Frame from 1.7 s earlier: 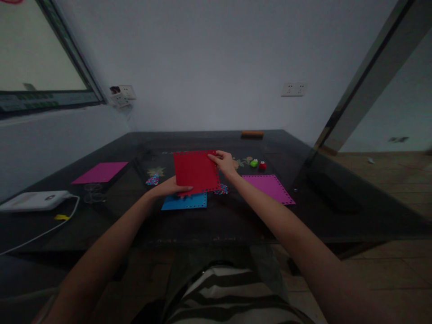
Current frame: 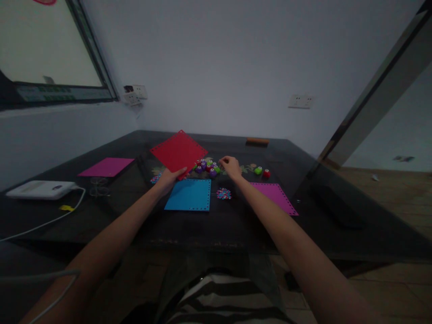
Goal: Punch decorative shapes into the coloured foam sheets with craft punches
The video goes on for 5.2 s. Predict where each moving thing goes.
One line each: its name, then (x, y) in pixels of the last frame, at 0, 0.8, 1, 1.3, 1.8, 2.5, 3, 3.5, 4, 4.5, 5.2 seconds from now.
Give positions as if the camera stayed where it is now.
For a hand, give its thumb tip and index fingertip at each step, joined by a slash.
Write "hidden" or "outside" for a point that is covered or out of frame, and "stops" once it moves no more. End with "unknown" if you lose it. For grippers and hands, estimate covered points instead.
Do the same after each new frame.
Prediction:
red foam sheet: (180, 153) (178, 152) (177, 152) (178, 153) (176, 152) (177, 152) (195, 153) (201, 151) (207, 149) (211, 149) (212, 149)
purple craft punch: hidden hidden hidden hidden hidden hidden (219, 172) (227, 178) (228, 173) stops
left hand: (188, 169)/(187, 167) (188, 168)/(186, 166) (187, 167)/(185, 166) (187, 168)/(186, 166) (186, 167)/(185, 165) (187, 168)/(185, 167) (203, 168)/(202, 169) unknown
right hand: (221, 161)/(219, 163) (216, 162)/(214, 162) (218, 163)/(214, 162) (221, 162)/(215, 160) (201, 166)/(201, 164) (195, 171)/(193, 167) (215, 176)/(216, 169) (221, 177)/(223, 173) (226, 174)/(228, 170) stops

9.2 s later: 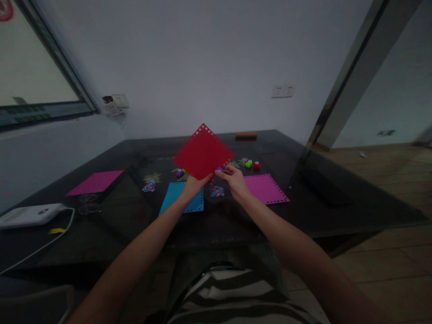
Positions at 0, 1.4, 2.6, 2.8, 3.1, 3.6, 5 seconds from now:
red foam sheet: (204, 153) (202, 153) (195, 150) (196, 149) (196, 150) (197, 150) (210, 158)
purple craft punch: (219, 169) (218, 169) (223, 171) (221, 173) (218, 181) (218, 181) (252, 165)
right hand: (214, 172)/(218, 168) (214, 172)/(216, 166) (226, 163)/(217, 173) (222, 164)/(217, 176) (209, 176)/(216, 184) (208, 178)/(213, 186) (251, 169)/(250, 164)

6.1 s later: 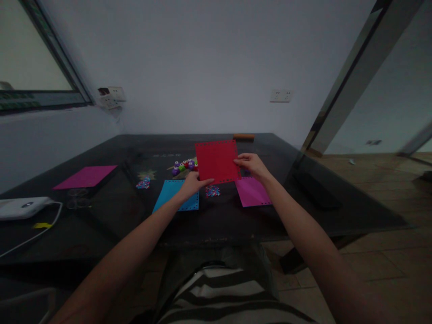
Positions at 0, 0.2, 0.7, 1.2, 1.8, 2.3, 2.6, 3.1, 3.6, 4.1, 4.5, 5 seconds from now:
red foam sheet: (217, 162) (218, 162) (242, 163) (261, 181) (259, 186) (260, 188) (259, 188) stops
left hand: (214, 180)/(212, 181) (215, 182)/(213, 182) (220, 182)/(219, 191) (238, 188)/(242, 183) (244, 197)/(244, 188) stops
right hand: (234, 162)/(235, 161) (233, 162)/(235, 161) (255, 161)/(256, 155) (272, 181)/(271, 170) (269, 185)/(268, 177) stops

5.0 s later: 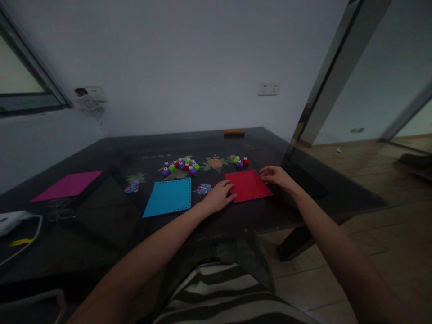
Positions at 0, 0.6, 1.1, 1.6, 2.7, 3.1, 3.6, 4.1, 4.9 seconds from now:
blue foam sheet: (169, 196) (169, 196) (169, 196) (169, 196) (169, 196) (169, 194) (168, 189) (199, 171) (210, 164)
left hand: (236, 195)/(235, 186) (227, 185)/(231, 180) (164, 182)/(167, 177) (169, 191)/(169, 179) (167, 190)/(165, 179) (160, 181)/(156, 174) (160, 178)/(158, 178) (185, 160)/(184, 157) (199, 175)/(195, 181)
right hand: (261, 180)/(260, 174) (261, 173)/(260, 170) (210, 169)/(208, 168) (182, 191)/(185, 179) (184, 190)/(183, 176) (183, 190)/(181, 177) (182, 183)/(181, 168) (212, 173)/(213, 173) (219, 170)/(219, 169)

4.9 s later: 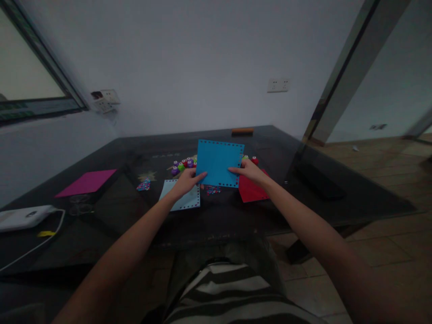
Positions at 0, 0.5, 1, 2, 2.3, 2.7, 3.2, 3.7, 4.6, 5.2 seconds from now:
blue foam sheet: (219, 163) (220, 164) (220, 163) (230, 151) stops
green craft punch: hidden hidden hidden hidden hidden hidden hidden hidden (205, 165) (212, 173)
left hand: (208, 174)/(204, 180) (209, 175)/(204, 181) (206, 170)/(203, 179) (204, 175)/(205, 168) (201, 173)/(201, 170) (195, 171)/(195, 170) (196, 171)/(198, 169) (201, 167)/(200, 164) (211, 171)/(210, 166) (211, 169)/(212, 169)
right hand: (228, 169)/(228, 168) (227, 173)/(226, 168) (227, 173)/(227, 168) (233, 163)/(233, 157) stops

